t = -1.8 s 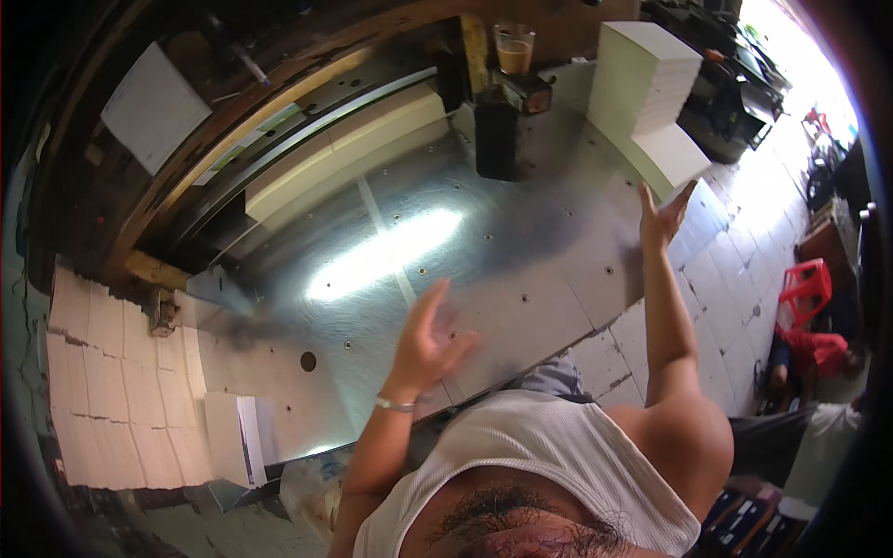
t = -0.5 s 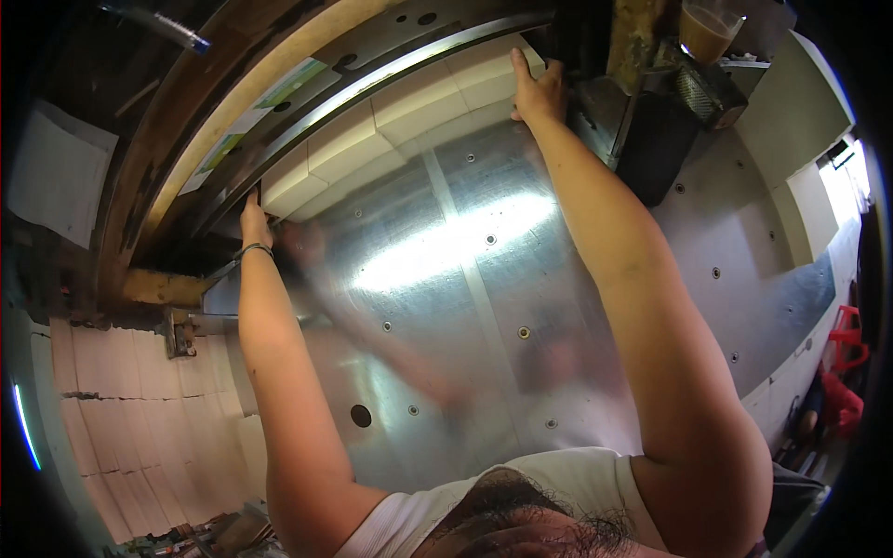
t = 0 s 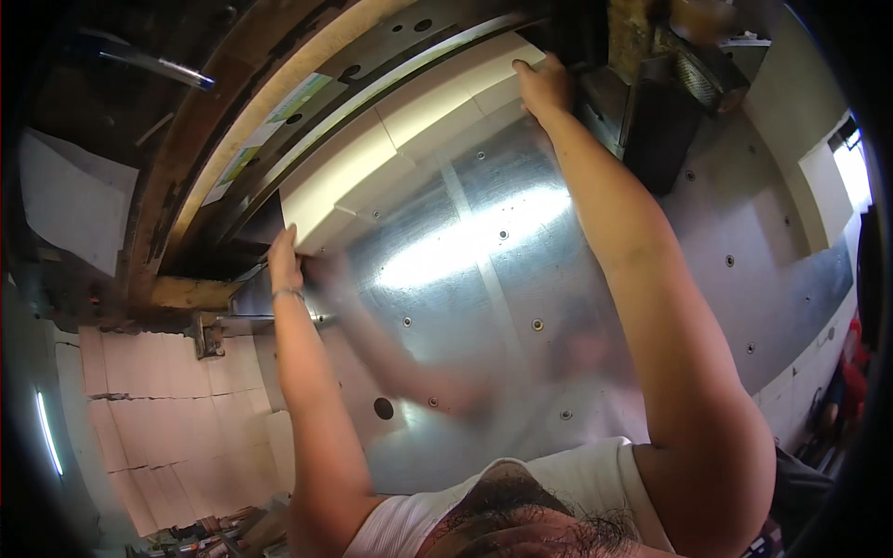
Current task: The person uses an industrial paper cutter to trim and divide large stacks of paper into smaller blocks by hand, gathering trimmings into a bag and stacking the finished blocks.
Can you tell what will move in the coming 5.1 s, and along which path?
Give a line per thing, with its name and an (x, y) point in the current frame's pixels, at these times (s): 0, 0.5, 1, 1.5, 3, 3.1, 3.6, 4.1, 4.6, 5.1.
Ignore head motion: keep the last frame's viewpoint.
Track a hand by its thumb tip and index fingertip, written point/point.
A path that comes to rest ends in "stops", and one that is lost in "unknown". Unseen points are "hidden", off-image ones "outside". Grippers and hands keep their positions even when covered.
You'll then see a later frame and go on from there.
cream paper block: (495, 70) (463, 125) (554, 248) (671, 346) (799, 462) hidden (860, 239) hidden hidden hidden
cream paper block: (426, 114) (411, 208) (464, 301) (581, 356) stops
cream paper block: (356, 167) (374, 298) (391, 357) (499, 387) (477, 351) stops
cream paper block: (307, 212) (339, 368) (329, 380) (406, 373) (385, 320) stops
left hand: (288, 229)/(292, 227) (329, 388)/(331, 380) (296, 369)/(300, 361) (338, 348)/(340, 326) (309, 346)/(304, 324) (310, 346)/(305, 325) (309, 341)/(303, 323) (307, 345)/(303, 326) (313, 334)/(311, 315) (323, 326)/(313, 307)
right hand: (511, 61)/(526, 63) (491, 108)/(509, 102) (632, 320)/(636, 297) (705, 426)/(713, 393) (788, 382)/(782, 350) (828, 341)/(824, 308) (849, 191)/(836, 184) (843, 181)/(835, 189) unknown

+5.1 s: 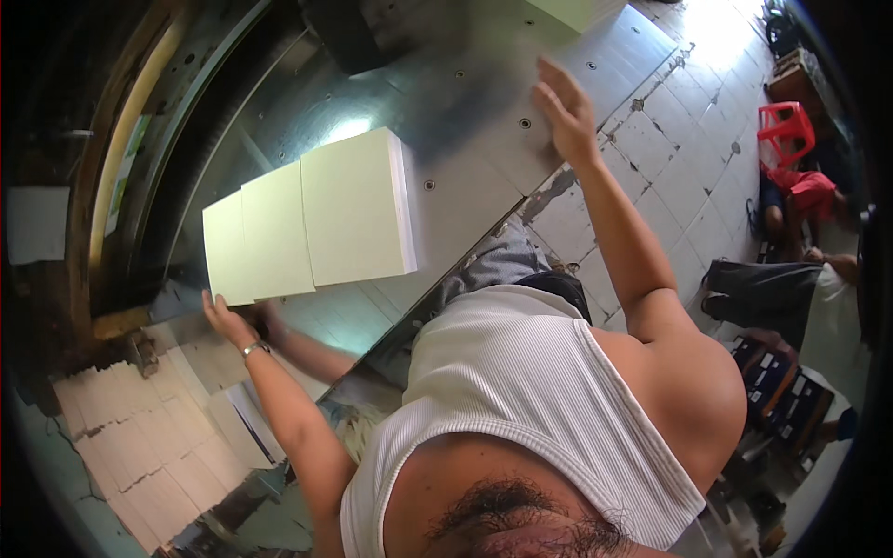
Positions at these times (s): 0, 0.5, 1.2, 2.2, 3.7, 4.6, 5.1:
cream paper block: (356, 206) (442, 160) (549, 160) outside outside stops
cream paper block: (275, 233) (347, 187) (432, 154) (444, 156) (433, 155) (458, 158) (487, 134)
cream paper block: (226, 251) (274, 212) (339, 167) (346, 170) (339, 168) (361, 154) (368, 157)
left hand: (212, 299)/(204, 291) (255, 265)/(233, 250) (281, 236)/(261, 217) (283, 235)/(262, 220) (287, 232)/(297, 217) (302, 214)/(304, 200) (290, 219)/(302, 199)
right hand: (531, 89)/(539, 63) (495, 195)/(497, 164) (596, 178)/(580, 167) outside (517, 175)/(515, 143) (525, 216)/(515, 215) (628, 157)/(588, 152)

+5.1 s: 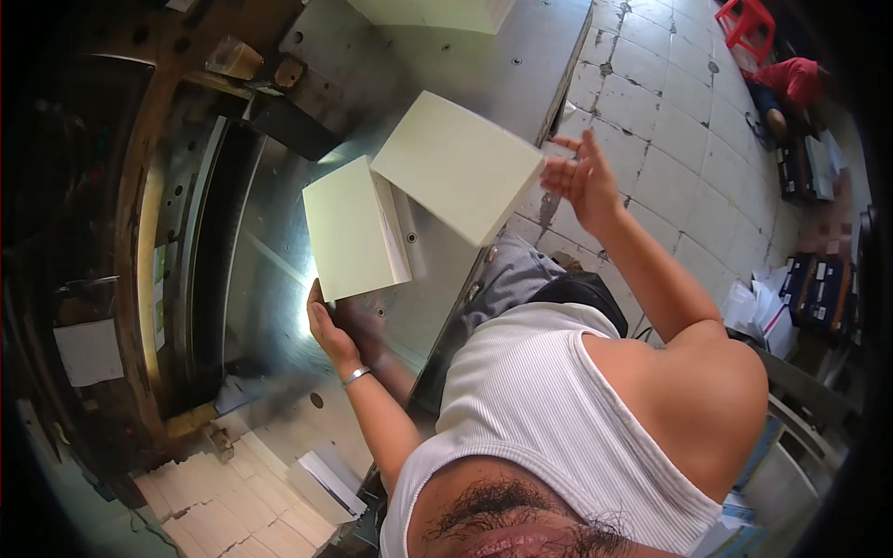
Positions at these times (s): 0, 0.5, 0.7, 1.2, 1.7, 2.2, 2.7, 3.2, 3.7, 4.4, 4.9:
cream paper block: (458, 166) (495, 124) (513, 111) (531, 96) (535, 81) outside outside outside outside stops
cream paper block: (352, 229) (352, 229) (352, 229) (352, 229) (352, 229) (352, 229) (352, 229) (352, 229) (352, 229) (358, 226) (429, 191)
left hand: (310, 303)/(317, 281) (312, 304)/(315, 283) (311, 308)/(315, 286) (314, 307)/(316, 286) (314, 310)/(317, 288) (314, 310)/(317, 288) (314, 309)/(315, 291) (316, 304)/(313, 288) (315, 304)/(314, 287) (335, 285)/(336, 271) (393, 246)/(387, 234)
right hand: (587, 134)/(554, 145) (615, 117)/(562, 127) (631, 126)/(571, 129) (596, 106)/(568, 111) (583, 89)/(581, 79) outside outside outside outside (449, 126)/(454, 80) (537, 174)/(538, 164)

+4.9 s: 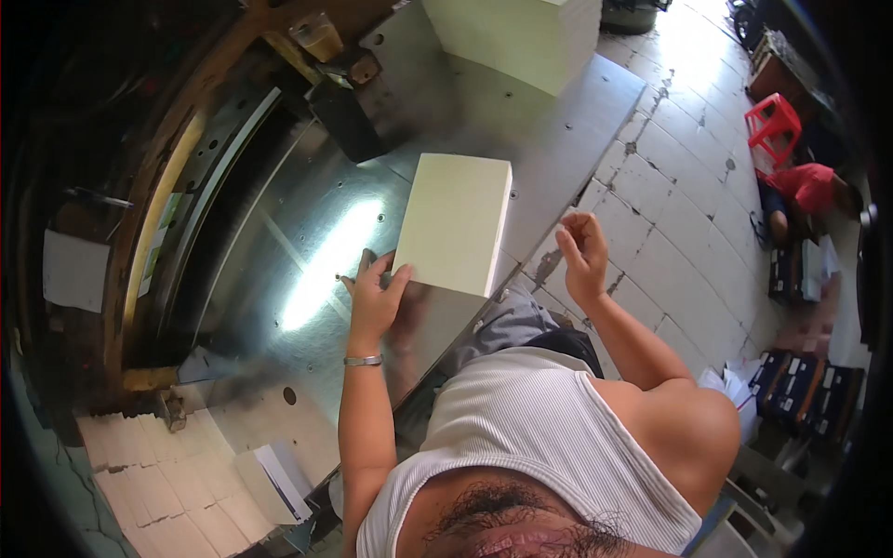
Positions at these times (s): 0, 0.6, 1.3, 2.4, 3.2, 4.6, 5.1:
cream paper block: (455, 223) (494, 222) (515, 226) outside outside stops
left hand: (408, 266)/(403, 254) (433, 256)/(431, 246) (438, 310)/(419, 282) (408, 374)/(360, 358) (406, 371)/(361, 356) (401, 378)/(361, 368) (403, 361)/(367, 351)
right hand: (557, 231)/(559, 222) (540, 245)/(531, 248) (557, 237)/(556, 225) outside outside (548, 82)/(548, 65) (565, 50)/(595, 42)

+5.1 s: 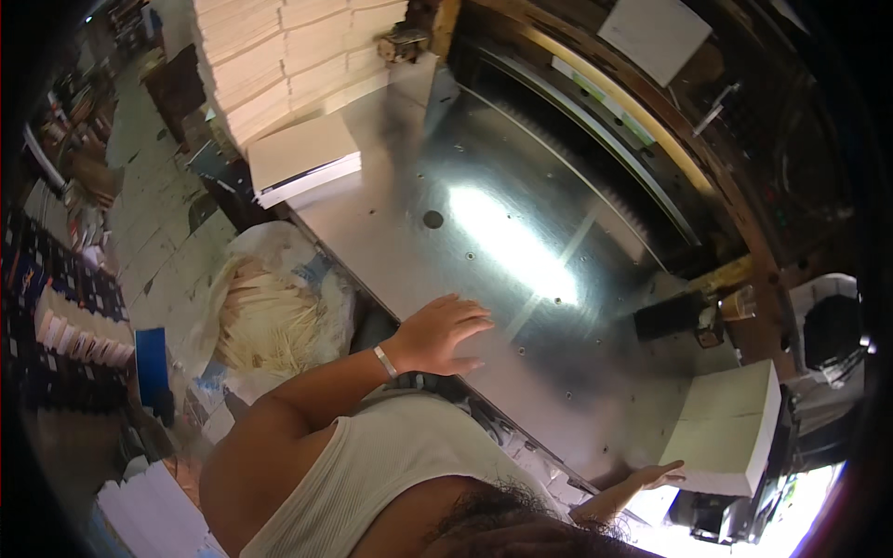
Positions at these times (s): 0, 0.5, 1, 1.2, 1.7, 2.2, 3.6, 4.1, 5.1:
left hand: (478, 361)/(489, 324) (421, 383)/(418, 376) (451, 360)/(447, 341) (453, 364)/(456, 342) (452, 367)/(458, 347) (443, 359)/(444, 343) (437, 334)/(454, 350) (439, 353)/(438, 338) (422, 338)/(433, 348)
right hand: (683, 462)/(683, 480) (653, 440)/(681, 439) (600, 404)/(642, 400) (601, 399)/(642, 400) (598, 403)/(643, 398) (597, 398)/(641, 393) (598, 406)/(641, 401) (597, 399)/(643, 393) (598, 397)/(642, 392)

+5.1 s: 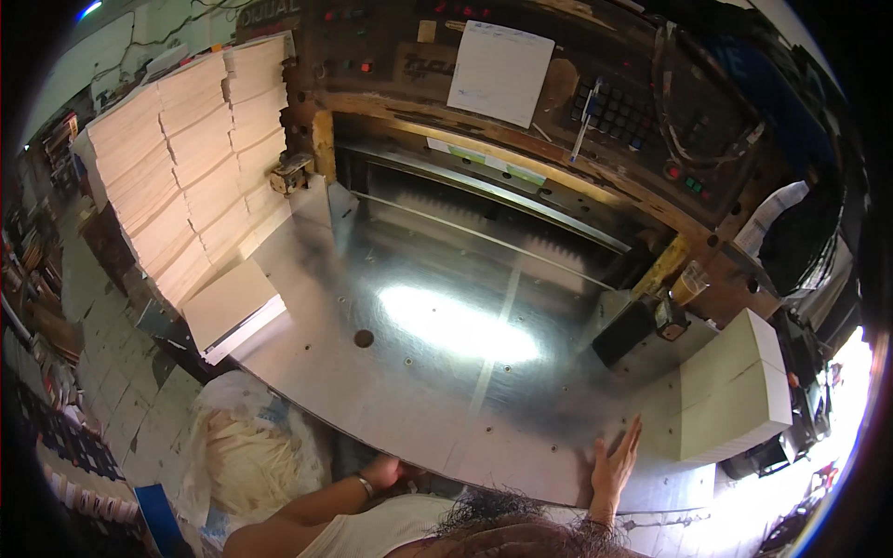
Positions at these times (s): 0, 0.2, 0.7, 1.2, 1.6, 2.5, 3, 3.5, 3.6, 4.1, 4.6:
paper block with dark stripe: (233, 308) (233, 308) (233, 308) (233, 308) (237, 306) (332, 292) (427, 308) (480, 294) (481, 282) (427, 204) (398, 196)
left hand: (409, 442)/(423, 448) (424, 454)/(420, 440) (411, 440)/(431, 446) (377, 481)/(380, 481) (188, 322)/(180, 322) (291, 309)/(261, 272) (400, 332)/(352, 281) (410, 283)/(380, 260) (415, 281)/(386, 261) (415, 278)/(392, 261) (414, 281)/(397, 270)

